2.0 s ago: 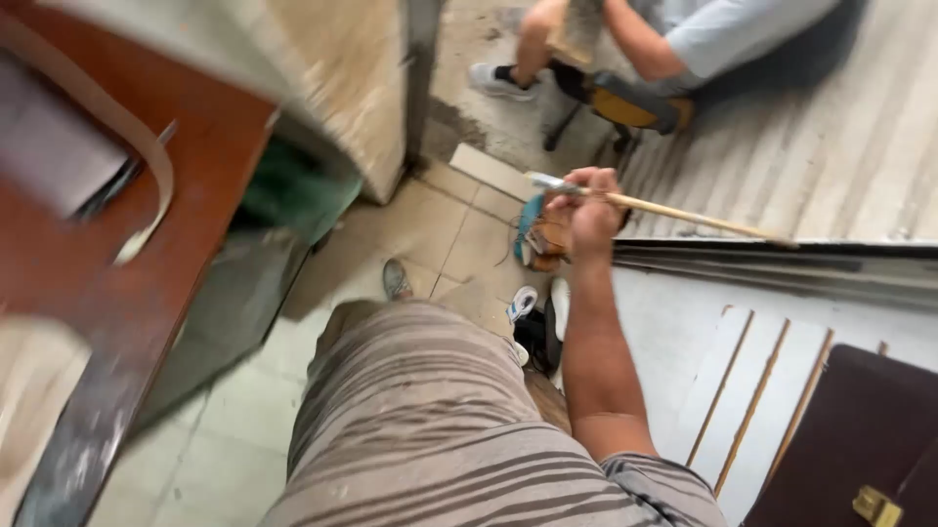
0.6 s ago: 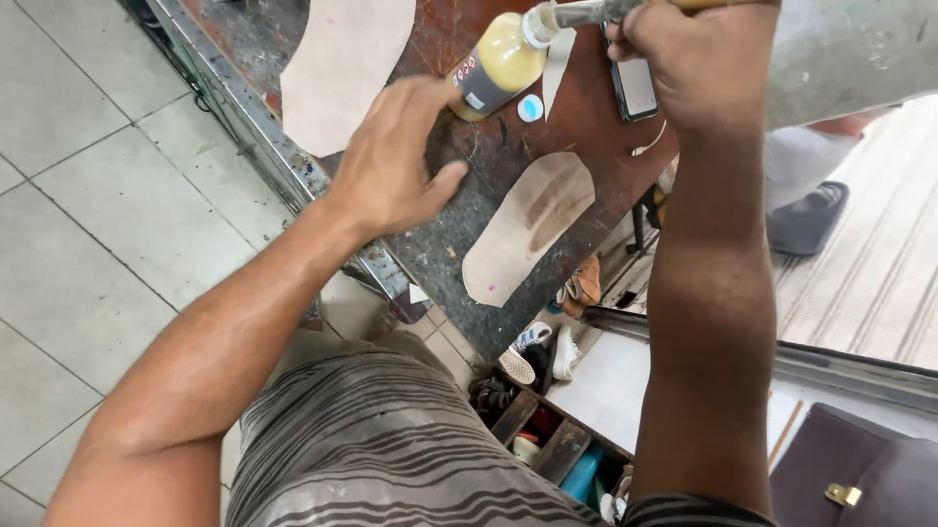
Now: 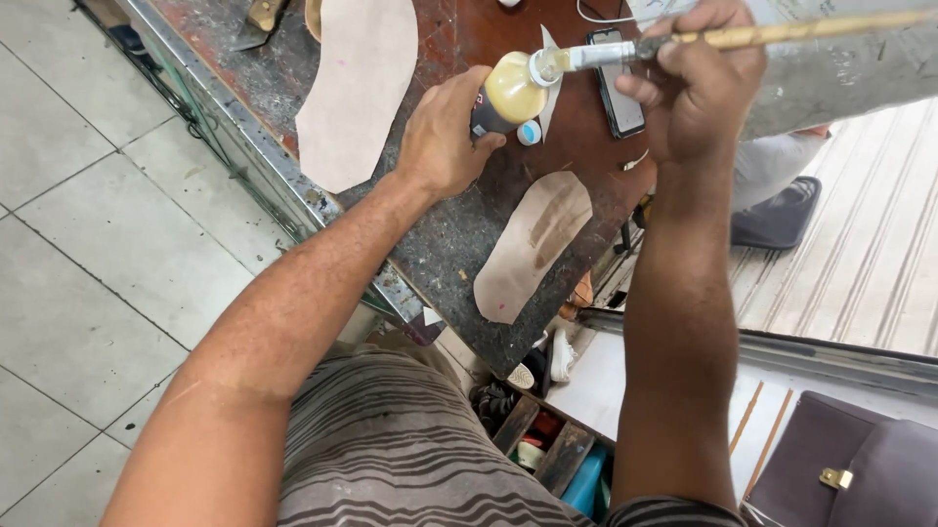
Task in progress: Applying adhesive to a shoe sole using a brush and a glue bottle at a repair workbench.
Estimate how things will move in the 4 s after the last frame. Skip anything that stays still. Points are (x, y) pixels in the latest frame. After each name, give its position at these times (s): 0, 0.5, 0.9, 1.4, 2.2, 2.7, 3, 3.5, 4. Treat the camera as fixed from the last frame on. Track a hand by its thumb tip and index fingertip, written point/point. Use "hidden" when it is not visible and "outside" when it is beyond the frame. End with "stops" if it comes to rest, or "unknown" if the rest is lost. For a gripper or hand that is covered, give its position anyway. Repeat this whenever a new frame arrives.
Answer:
long wooden-handled glue brush: (747, 35) (768, 231) (678, 209) (700, 189) (694, 201) (706, 214) (676, 228) (676, 265) (695, 242)
plastic bottle of yellow glue: (510, 94) hidden hidden hidden (470, 147) stops
right hand: (662, 46)/(675, 32) (758, 202)/(725, 192) (576, 206)/(586, 207) (597, 171)/(615, 175) (588, 177)/(599, 179) (588, 194)/(598, 197) (561, 198)/(569, 197) (568, 234)/(566, 251) (585, 190)/(591, 197)

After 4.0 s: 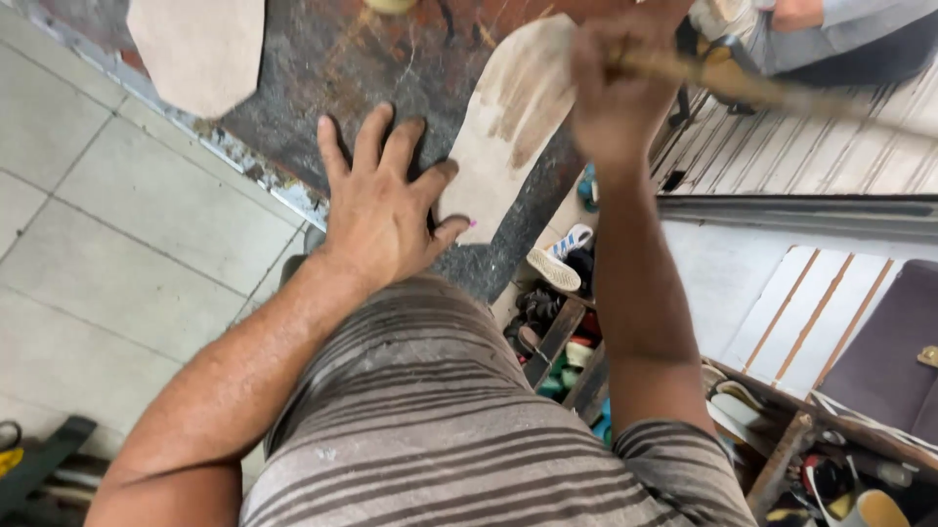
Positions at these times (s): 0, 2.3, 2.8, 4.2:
long wooden-handled glue brush: (740, 85) (750, 147) (620, 113) (611, 172)
right hand: (572, 37)/(580, 46) (718, 115)/(682, 103) (521, 129)/(529, 135) (483, 187)/(491, 198)

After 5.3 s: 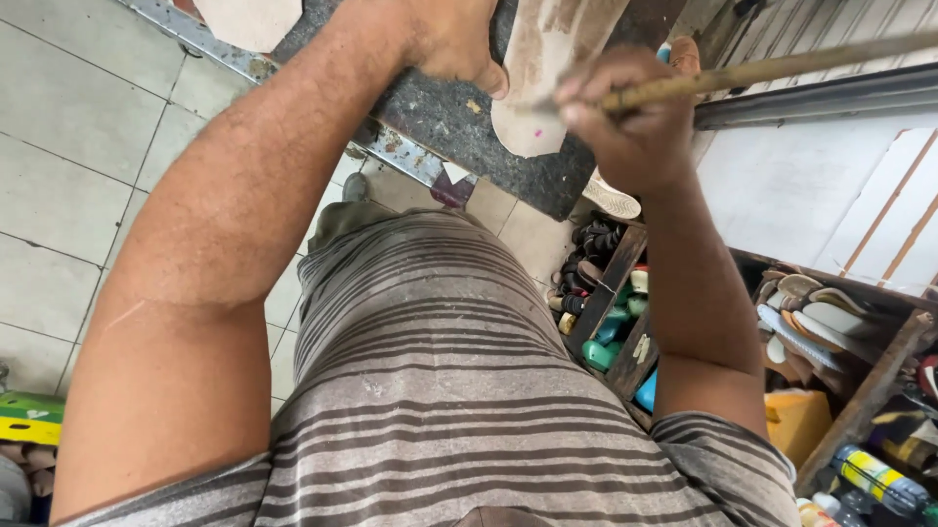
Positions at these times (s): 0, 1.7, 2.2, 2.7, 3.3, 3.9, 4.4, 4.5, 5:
long wooden-handled glue brush: (733, 78) hidden outside outside outside (725, 43) (783, 132) (793, 128) (836, 75)
left hand: (508, 100)/(473, 52) outside outside outside (504, 124)/outside (498, 127)/outside unknown

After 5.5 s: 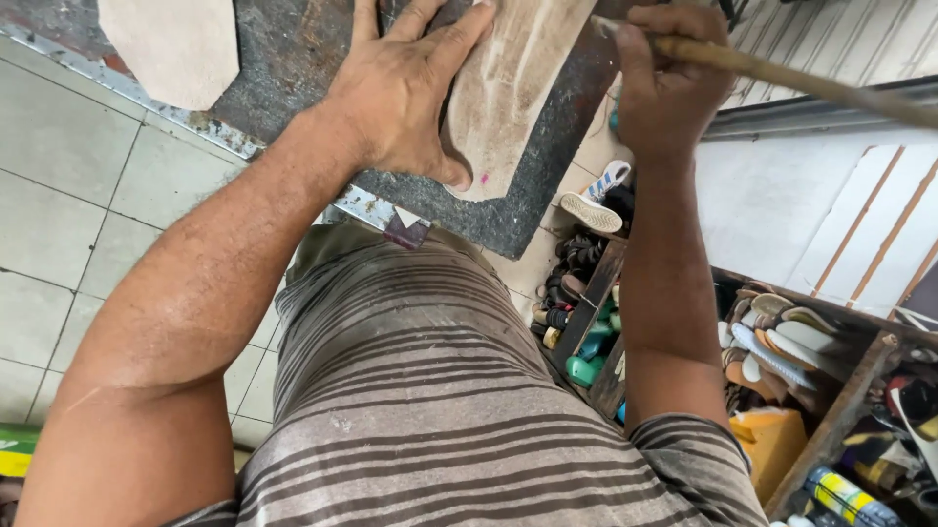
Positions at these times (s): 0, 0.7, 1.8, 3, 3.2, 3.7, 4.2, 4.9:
long wooden-handled glue brush: (777, 76) (758, 66) (560, 325) (708, 256) (741, 19) outside outside outside
glue-streaked beige leather insole piece: (509, 76) (509, 76) (509, 76) (509, 76) (509, 76) (509, 76) (509, 76) (551, 86)
left hand: (465, 194)/(487, 1) (468, 191)/(486, 0) (434, 196)/(479, 52) (474, 182)/(486, 5) (466, 187)/(488, 8) (470, 189)/(491, 8) (472, 183)/(499, 13) (452, 219)/(571, 171)
right hand: (609, 37)/(620, 43) (571, 37)/(581, 48) (491, 202)/(488, 219) (532, 214)/(534, 223) (613, 20)/(614, 43) outside outside (537, 100)/(537, 14)

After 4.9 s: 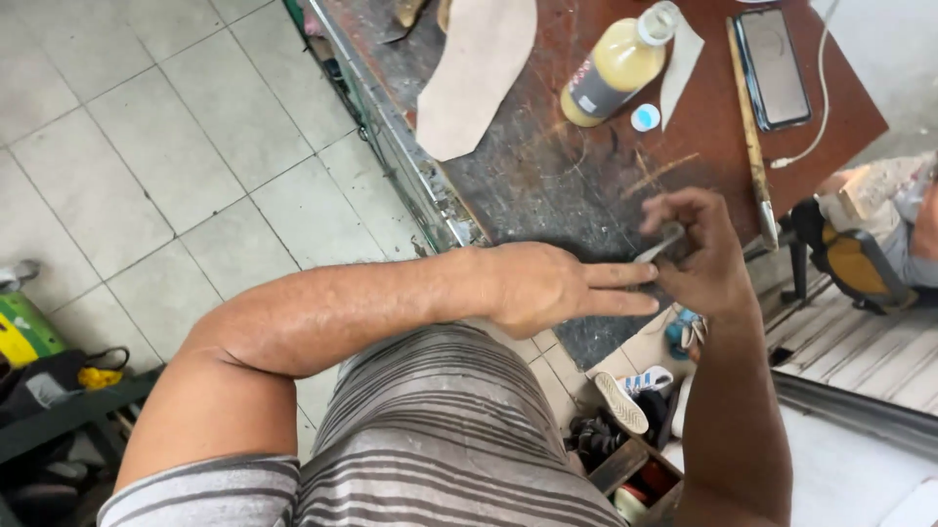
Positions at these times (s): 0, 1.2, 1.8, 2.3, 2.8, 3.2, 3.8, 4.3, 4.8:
glue-streaked beige leather insole piece: (657, 249) outside outside (154, 15) outside outside outside outside outside
brown and white shoe sole insert: hidden outside outside outside (598, 22) outside outside outside outside
left hand: (551, 298)/(659, 300) (226, 22)/outside outside (104, 13)/outside outside outside outside outside outside
right hand: (640, 255)/(665, 203) outside outside outside outside outside outside outside outside

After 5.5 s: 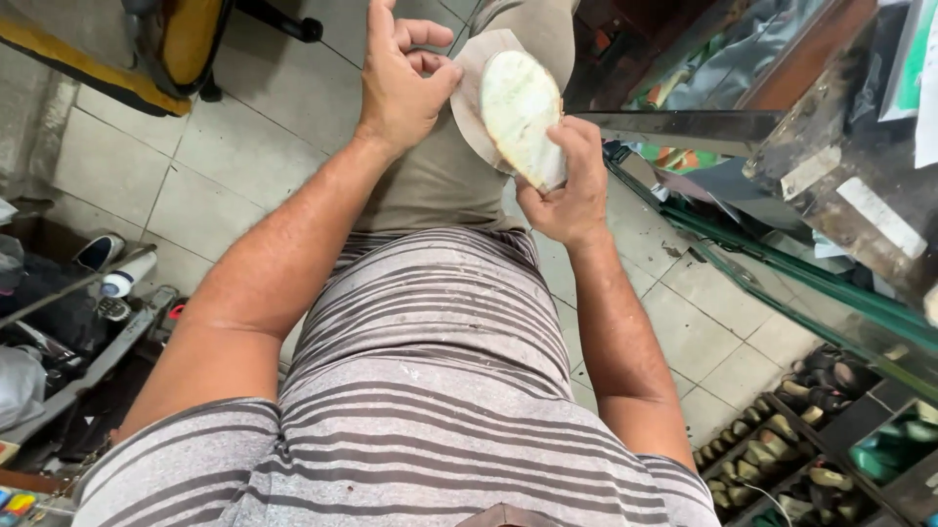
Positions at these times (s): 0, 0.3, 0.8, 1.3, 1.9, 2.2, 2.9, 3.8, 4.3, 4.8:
glue-streaked beige leather insole piece: (478, 100) (493, 93) (484, 99) (484, 99) (485, 97) (486, 95) (483, 94) (526, 51) (525, 86) (536, 100)
brown and white shoe sole insert: (523, 124) (518, 111) (511, 110) (509, 112) (510, 109) (509, 107) (508, 107) (499, 91) (509, 109) (533, 111)
left hand: (451, 68)/outside (465, 55)/outside (468, 54)/outside (461, 56)/outside (464, 55)/outside (463, 52)/(465, 18) (475, 51)/(480, 18) unknown
right hand: (530, 175)/(554, 132) (524, 166)/(542, 123) (522, 166)/(538, 122) (517, 166)/(536, 126) (521, 165)/(536, 122) (520, 163)/(533, 120) (519, 163)/(530, 119) (481, 150)/(504, 82) (548, 145)/(545, 130) (543, 158)/(562, 144)

